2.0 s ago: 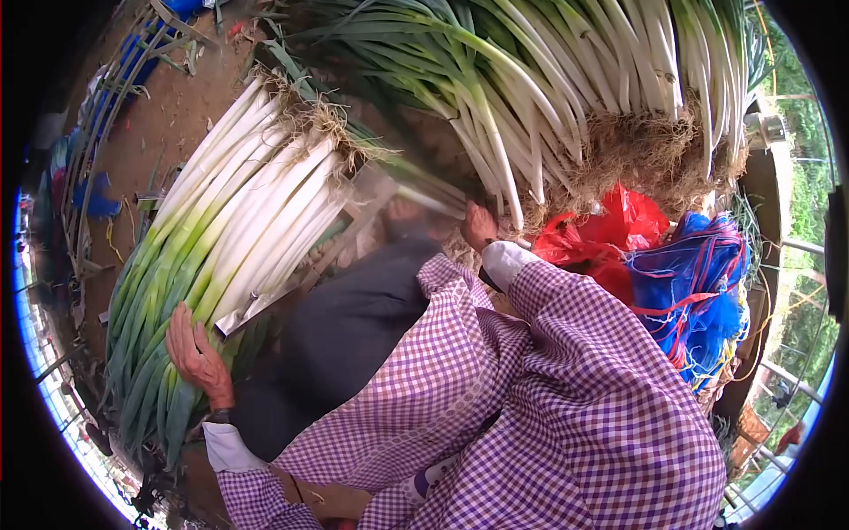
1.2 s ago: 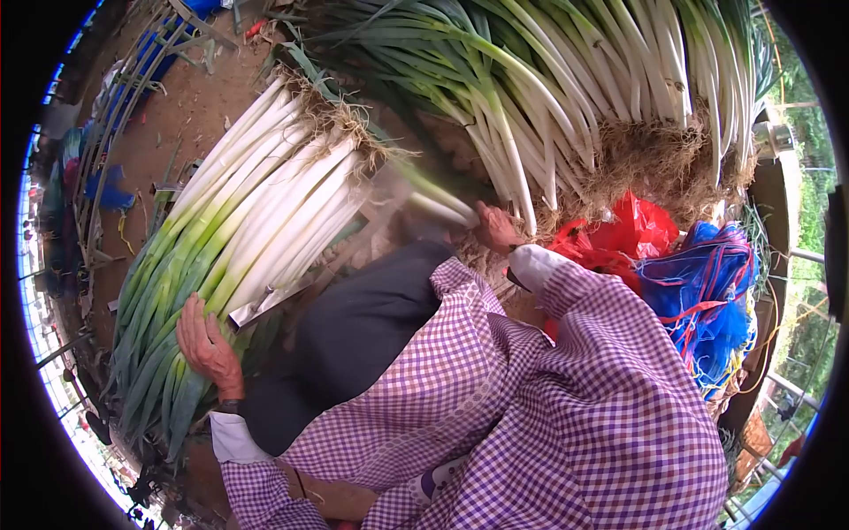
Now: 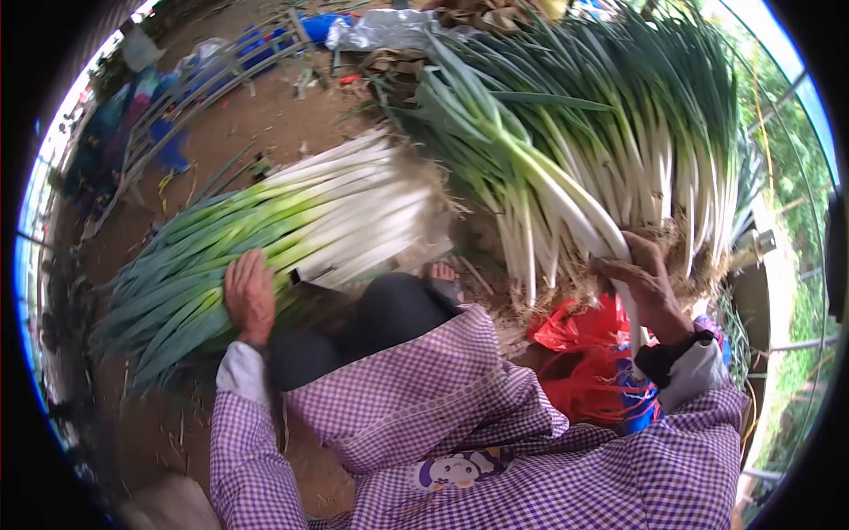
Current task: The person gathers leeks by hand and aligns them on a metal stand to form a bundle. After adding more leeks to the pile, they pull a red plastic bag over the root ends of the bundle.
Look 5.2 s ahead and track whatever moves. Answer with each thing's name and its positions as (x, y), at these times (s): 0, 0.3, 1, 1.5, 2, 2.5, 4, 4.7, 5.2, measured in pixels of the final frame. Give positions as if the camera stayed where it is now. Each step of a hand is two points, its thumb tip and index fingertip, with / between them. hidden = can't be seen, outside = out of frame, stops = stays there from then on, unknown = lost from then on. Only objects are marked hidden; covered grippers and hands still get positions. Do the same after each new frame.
long leek: (533, 159) (384, 71) (249, 234) (249, 235) (253, 220) (266, 129) outside outside (247, 240)
long leek: (528, 172) (399, 92) (256, 248) (256, 251) (254, 253) (243, 261) (243, 261) (243, 261) hidden
left hand: (267, 270)/(259, 255) (268, 269)/(258, 255) (270, 271)/(260, 256) (257, 281)/(246, 266) (244, 267)/(236, 253) stops
right hand: (600, 260)/(595, 248) (518, 189)/(510, 168) (335, 214)/(333, 206) (334, 219)/(333, 210) (331, 201)/(327, 186) (407, 72)/(401, 54) outside outside (306, 207)/(300, 192)

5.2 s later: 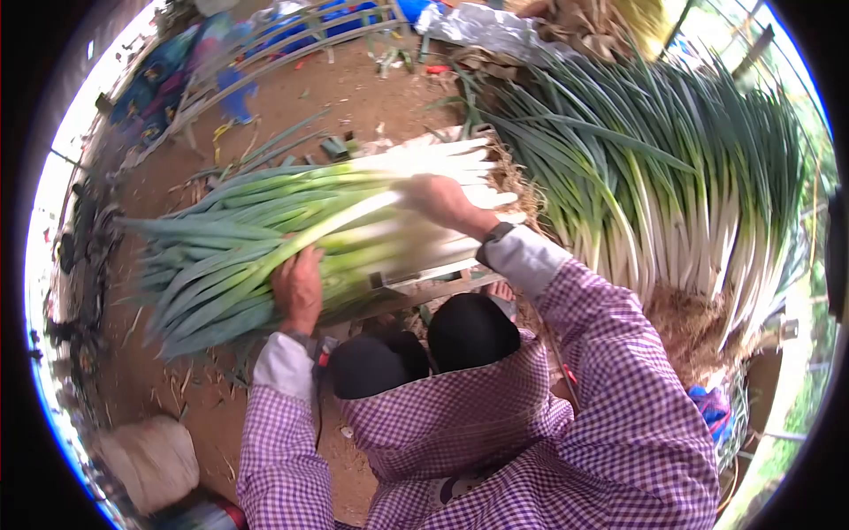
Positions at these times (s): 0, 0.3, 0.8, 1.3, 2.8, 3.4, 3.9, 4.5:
long leek: (325, 227) (336, 218) (330, 224) (315, 222) (326, 238) (359, 231) stops
left hand: (318, 254)/(309, 238) (318, 252)/(310, 236) (318, 251)/(314, 239) (285, 240)/(285, 238) (324, 262)/(303, 231) (329, 248)/(317, 220) (332, 245)/(317, 231) (333, 247)/(320, 230)
right hand: (397, 206)/(393, 188) (402, 196)/(397, 179) (425, 200)/(422, 188) (424, 203)/(424, 200) (422, 230)/(425, 211) (420, 225)/(425, 203) (469, 208)/(472, 198) (466, 212)/(471, 201)

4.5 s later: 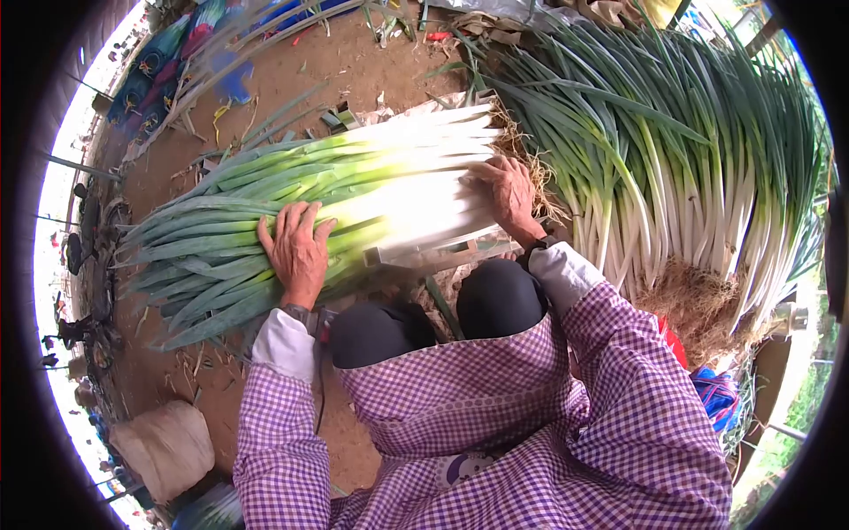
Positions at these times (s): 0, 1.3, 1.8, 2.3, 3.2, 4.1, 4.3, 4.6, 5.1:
thick single leek: hidden (645, 189) (645, 189) (645, 189) (618, 210) (655, 211) (664, 226) (600, 240) (604, 250)
right hand: (467, 181)/(473, 169) (494, 183)/(497, 157) (641, 232)/(650, 231) (608, 243)/(615, 249) (592, 251)/(605, 248) (611, 249)/(606, 248) (620, 270)/(605, 250) (597, 284)/(595, 267) (612, 303)/(604, 288)

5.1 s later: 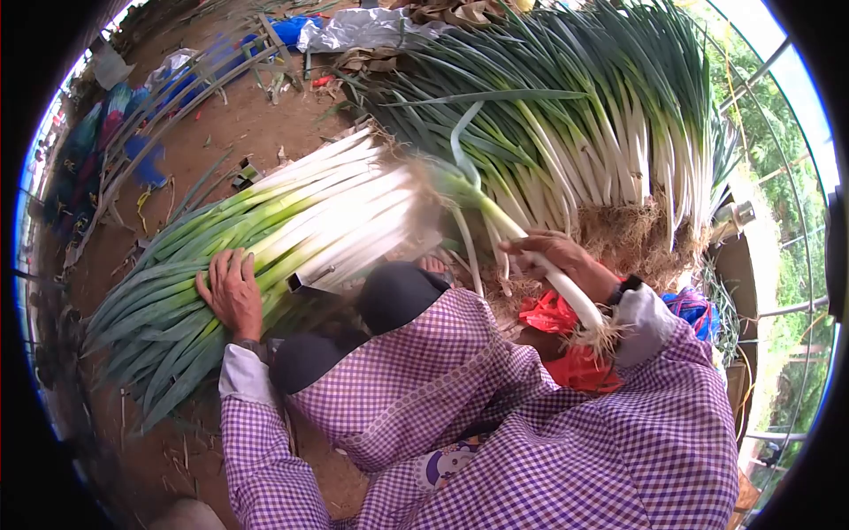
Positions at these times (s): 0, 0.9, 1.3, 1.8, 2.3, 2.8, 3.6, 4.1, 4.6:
thick single leek: (483, 205) (247, 231) (268, 221) (254, 231) (258, 239) (274, 234) (274, 234) hidden hidden
left hand: (248, 258)/(238, 252) (248, 258)/(237, 252) (250, 258)/(240, 250) (249, 263)/(238, 252) (247, 252)/(234, 232) (248, 253)/(237, 245) (262, 253)/(242, 231) stops
right hand: (521, 256)/(510, 246) (308, 202)/(292, 191) (316, 203)/(303, 187) (320, 201)/(314, 194) (322, 202)/(316, 198) (333, 200)/(322, 191) (331, 223)/(332, 192) (330, 225)/(331, 190) (570, 159)/(577, 152)

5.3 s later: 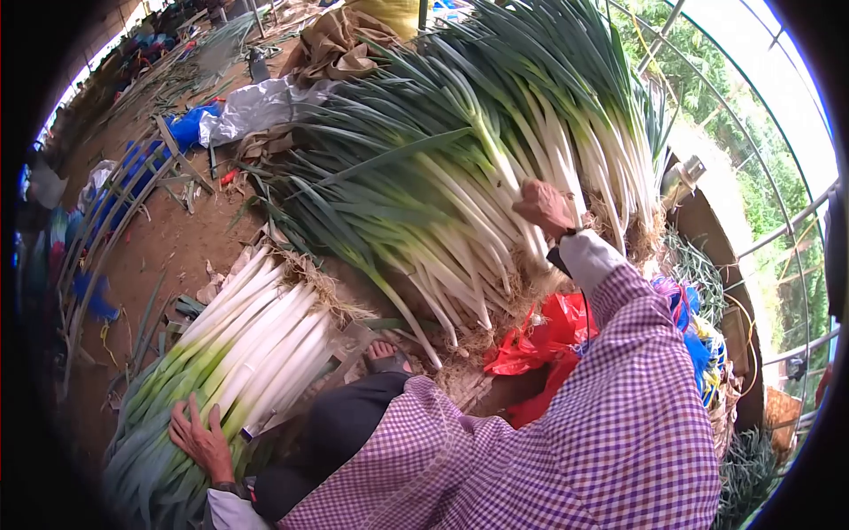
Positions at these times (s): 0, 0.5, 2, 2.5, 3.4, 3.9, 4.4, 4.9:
small bunch of leeks: (496, 152) (442, 189) (357, 249) (59, 272) (162, 380) (181, 362) (168, 376) (160, 385)
left hand: (210, 411)/(188, 398) (211, 409)/(187, 398) (211, 409)/(186, 398) (212, 410)/(187, 400) (213, 410)/(187, 398) (215, 409)/(189, 396) (195, 413)/(172, 400) (175, 411)/(160, 401)
right hand: (520, 204)/(526, 199) (454, 230)/(455, 226) (398, 226)/(399, 235) (74, 290)/(54, 259) (233, 342)/(212, 327) (233, 334)/(222, 320) (238, 327)/(235, 320) (235, 324)/(234, 315)

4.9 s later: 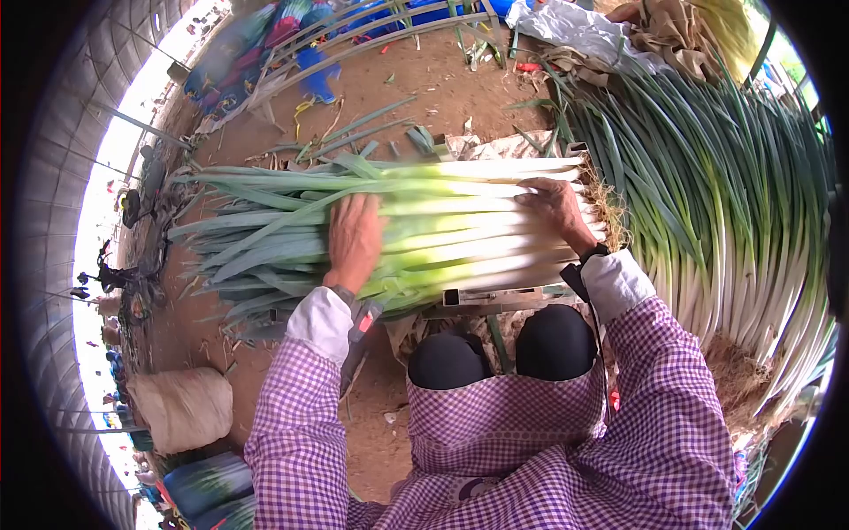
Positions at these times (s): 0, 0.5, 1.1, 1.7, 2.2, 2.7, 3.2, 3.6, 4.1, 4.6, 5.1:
small bunch of leeks: (398, 188) (399, 189) (417, 183) stops
loose green leek leaf: (356, 166) (356, 166) (365, 147) (373, 147) (592, 130) (515, 109) stops
left hand: (384, 220)/(378, 201) (386, 221)/(377, 204) (374, 166)/(351, 150) (381, 165)/(356, 147) (598, 140)/(592, 101) (380, 212)/(382, 187) (388, 211)/(380, 192) (407, 226)/(394, 203) (409, 221)/(395, 197) (422, 228)/(404, 199) (423, 226)/(404, 199)
right hand: (519, 197)/(519, 189) (515, 200)/(517, 194) (512, 202)/(516, 198) (513, 204)/(519, 195) (528, 188)/(523, 183) (511, 203)/(516, 197) (512, 202)/(516, 195) (516, 207)/(517, 200) (510, 222)/(523, 189) (513, 222)/(524, 192) (476, 194)/(479, 170)

